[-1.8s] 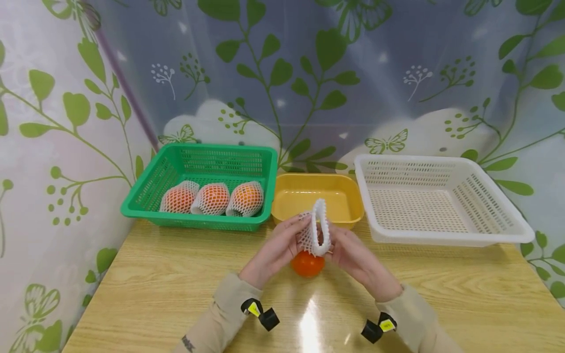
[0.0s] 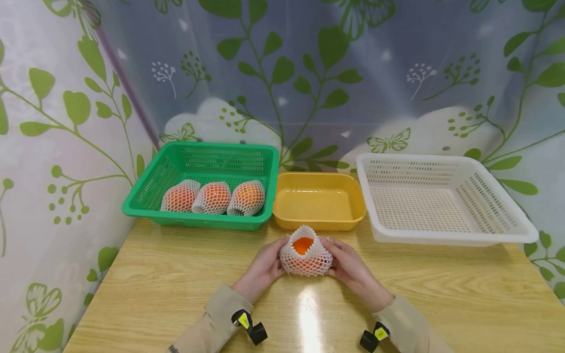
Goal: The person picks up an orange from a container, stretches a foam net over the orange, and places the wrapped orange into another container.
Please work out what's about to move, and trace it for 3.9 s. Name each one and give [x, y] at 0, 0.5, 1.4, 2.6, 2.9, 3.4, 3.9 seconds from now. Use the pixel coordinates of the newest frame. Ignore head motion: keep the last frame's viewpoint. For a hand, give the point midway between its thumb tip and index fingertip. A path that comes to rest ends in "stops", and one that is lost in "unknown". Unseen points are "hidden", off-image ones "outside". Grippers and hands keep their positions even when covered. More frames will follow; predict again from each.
white foam net sleeve: [305, 253] [307, 246] [309, 247] [317, 229] [317, 229] [315, 229] [297, 219]
orange: [306, 255] [307, 248] [310, 247] [317, 228] [316, 227] [315, 225] [296, 215]
left hand: [292, 235] [294, 225] [305, 222] [304, 219] [306, 206] [313, 211] [295, 199]
right hand: [319, 238] [321, 230] [320, 229] [320, 225] [325, 218] [323, 219] [319, 221]

